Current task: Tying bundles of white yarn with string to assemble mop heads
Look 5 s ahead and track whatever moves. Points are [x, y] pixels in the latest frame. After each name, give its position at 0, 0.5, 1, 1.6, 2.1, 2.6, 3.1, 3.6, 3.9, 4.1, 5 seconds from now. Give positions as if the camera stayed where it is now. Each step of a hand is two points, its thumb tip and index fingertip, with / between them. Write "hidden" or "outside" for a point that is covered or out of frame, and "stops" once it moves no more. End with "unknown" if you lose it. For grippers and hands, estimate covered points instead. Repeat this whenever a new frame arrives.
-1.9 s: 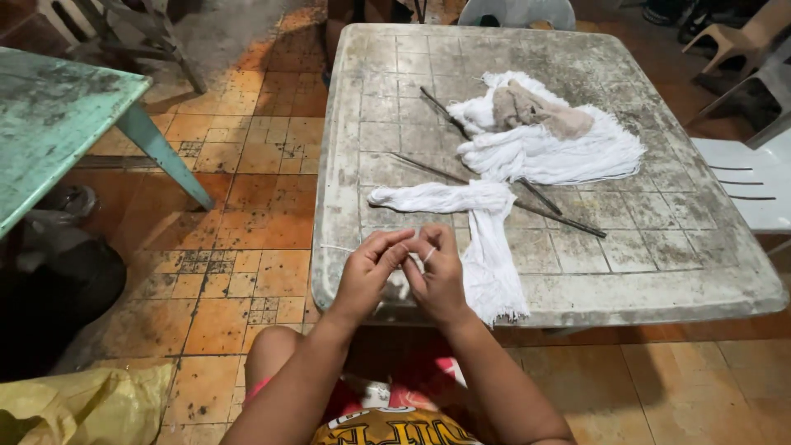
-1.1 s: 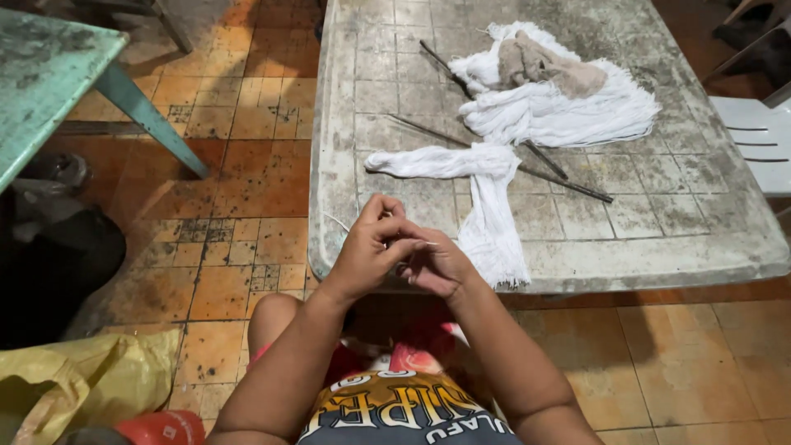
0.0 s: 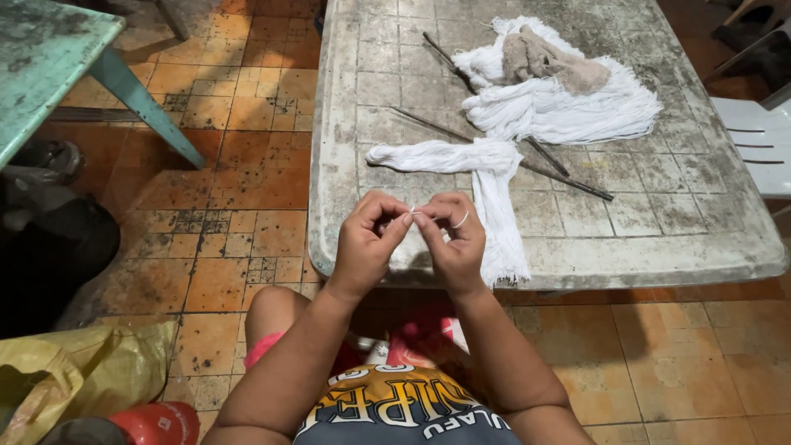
white string strands: [414, 211] [420, 232] [528, 183] [418, 167] [462, 161] [431, 185] [438, 214] [425, 191] [433, 186] [432, 185] [424, 216]
left hand: [411, 215]/[409, 212] [418, 219]/[415, 212] [386, 203]/[387, 206] [343, 128]/[336, 121] [283, 146]/[284, 144] [380, 190]/[382, 183] [349, 218]/[351, 213] [349, 192]/[346, 189] [353, 189]/[345, 189] [347, 190]/[336, 187] [412, 219]/[414, 213]
right hand: [418, 216]/[420, 207] [406, 279]/[390, 258] [652, 141]/[628, 103] [389, 188]/[409, 145] [430, 160]/[435, 130] [469, 183]/[468, 183] [501, 179]/[500, 180] [488, 183]/[487, 184] [489, 182]/[489, 185] [514, 179]/[509, 178] [418, 217]/[420, 210]

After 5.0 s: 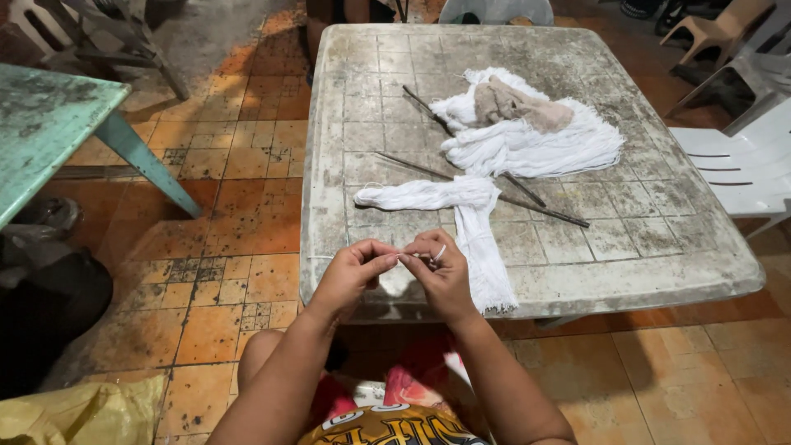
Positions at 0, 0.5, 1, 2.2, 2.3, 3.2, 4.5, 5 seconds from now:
white string strands: [408, 253] [403, 264] [417, 251] [436, 261] [460, 237] [412, 205] [469, 258] [468, 262]
left hand: [397, 258]/[399, 252] [409, 258]/[408, 251] [402, 254]/[400, 251] [421, 279]/[425, 277] [413, 269]/[413, 267] [202, 148]/[216, 155] [360, 276]/[356, 273] [380, 309]/[377, 313]
right hand: [401, 255]/[403, 249] [402, 256]/[399, 257] [413, 246]/[412, 247] [407, 259]/[422, 195] [472, 222]/[471, 181] [386, 224]/[402, 186] [479, 215]/[473, 216] [478, 216]/[474, 217]

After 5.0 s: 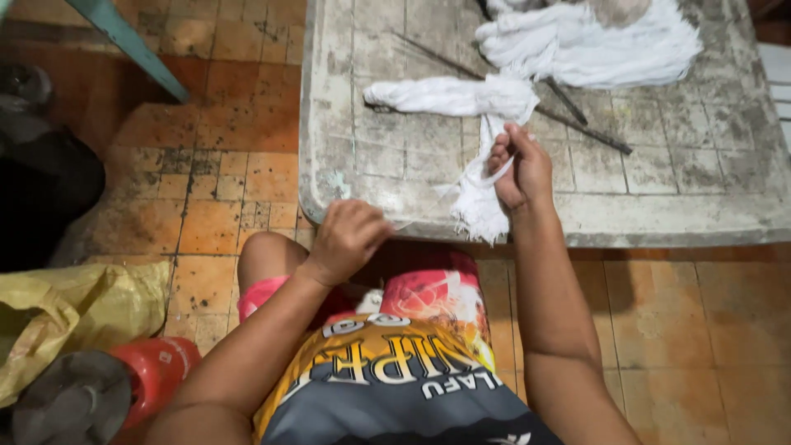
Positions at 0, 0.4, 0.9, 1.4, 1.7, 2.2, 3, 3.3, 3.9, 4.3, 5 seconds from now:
white string strands: [492, 179] [413, 146] [433, 118] [416, 160] [408, 165] [406, 176] [409, 165] [409, 169] [427, 193] [485, 152] [432, 108]
left hand: [389, 222]/[385, 226] [342, 134]/[336, 132] [331, 139]/[321, 134] [401, 150]/[415, 135] [403, 170]/[405, 168] [408, 171]/[408, 164] [402, 166]/[398, 162] [403, 171]/[400, 167] [420, 197]/[425, 187] [398, 180]/[402, 177] [389, 84]/[384, 80]
right hand: [511, 126]/[505, 126] [489, 130]/[492, 131] [523, 109]/[527, 110] [394, 158]/[394, 154] [409, 163]/[411, 160] [396, 173]/[395, 170] [409, 169]/[411, 163] [418, 162]/[417, 169] [382, 221]/[400, 144] [640, 67]/[622, 39] [401, 132]/[418, 84]

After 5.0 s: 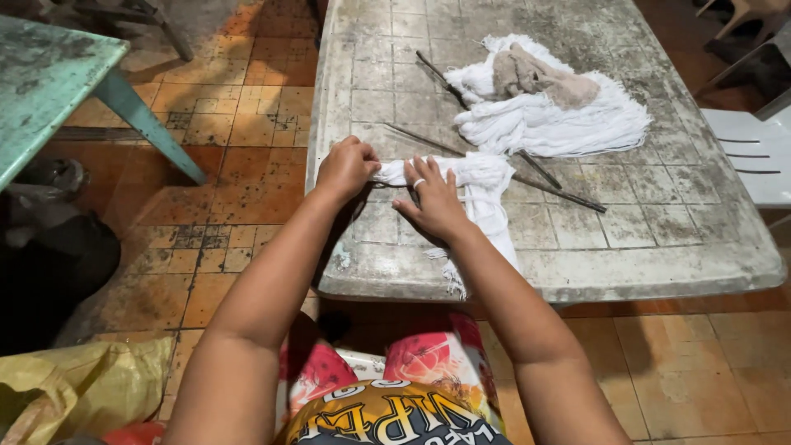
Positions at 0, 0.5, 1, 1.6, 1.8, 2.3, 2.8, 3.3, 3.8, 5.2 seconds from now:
white string strands: [418, 183] [423, 175] [421, 210] [428, 204] [425, 219] [425, 205] [434, 205] [418, 219] [403, 206] [406, 205]
left hand: [379, 166]/[375, 162] [41, 115]/[45, 115] [412, 215]/[413, 213] [290, 214]/[290, 210] [317, 237]/[320, 233] [354, 218]/[346, 216] [348, 212]/[338, 209] [371, 198]/[383, 190] [401, 208]/[400, 203] [401, 209]/[399, 203]
right hand: [392, 205]/[405, 164] [392, 197]/[414, 154] [401, 223]/[402, 212] [492, 184]/[489, 181] [490, 184]/[487, 182] [490, 186]/[485, 183] [505, 182]/[498, 183] [404, 221]/[406, 215] [407, 204]/[408, 202] [416, 203]/[417, 206]

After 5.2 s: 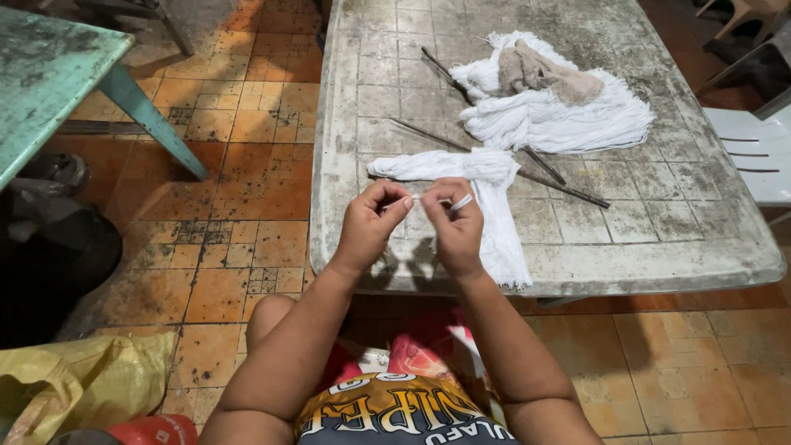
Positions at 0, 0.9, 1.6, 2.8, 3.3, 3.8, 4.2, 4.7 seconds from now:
white string strands: [417, 197] [530, 194] [418, 177] [416, 193] [450, 207] [443, 236] [455, 219] [433, 190]
left hand: [412, 201]/[409, 194] [382, 206]/[381, 201] [384, 165]/[373, 169] [400, 194]/[404, 189] [332, 205]/[333, 199] [339, 254]/[336, 251] [364, 235]/[356, 232] [340, 217]/[331, 213]
right hand: [427, 195]/[428, 198] [610, 126]/[587, 137] [402, 195]/[397, 167] [397, 206]/[396, 189] [476, 175]/[477, 176] [475, 176]/[476, 177] [474, 176]/[475, 177] [514, 162]/[506, 162]

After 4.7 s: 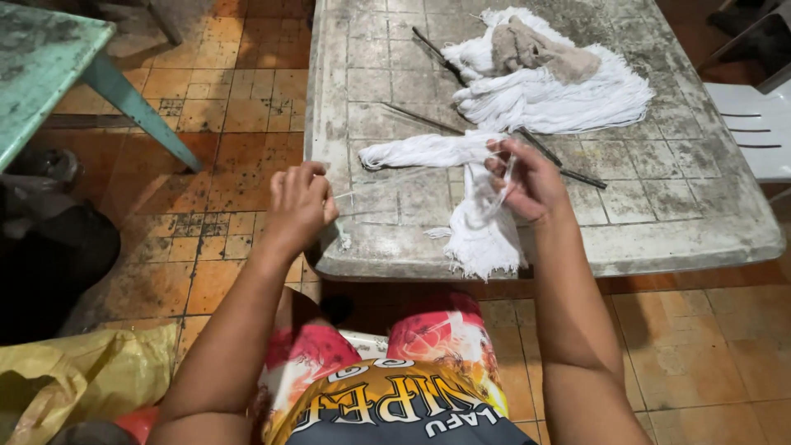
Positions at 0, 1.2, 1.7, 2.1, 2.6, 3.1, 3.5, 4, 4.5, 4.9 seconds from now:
white string strands: [426, 177] [411, 209] [405, 183] [405, 193] [417, 192] [443, 200] [525, 189] [424, 158] [429, 155] [426, 165]
left hand: [333, 207]/[323, 203] [413, 204]/[413, 195] [398, 185]/[394, 180] [398, 194]/[400, 189] [401, 195]/[400, 187] [428, 228]/[425, 220] [389, 194]/[392, 197] [384, 145]/[381, 144] [66, 150]/[67, 154] [408, 175]/[403, 171]
right hand: [510, 146]/[502, 146] [408, 198]/[402, 197] [407, 188]/[408, 185] [405, 189]/[407, 186] [437, 180]/[431, 189] [411, 191]/[421, 129] [580, 124]/[599, 96] [406, 173]/[412, 143] [408, 169]/[417, 140] [407, 190]/[403, 162]

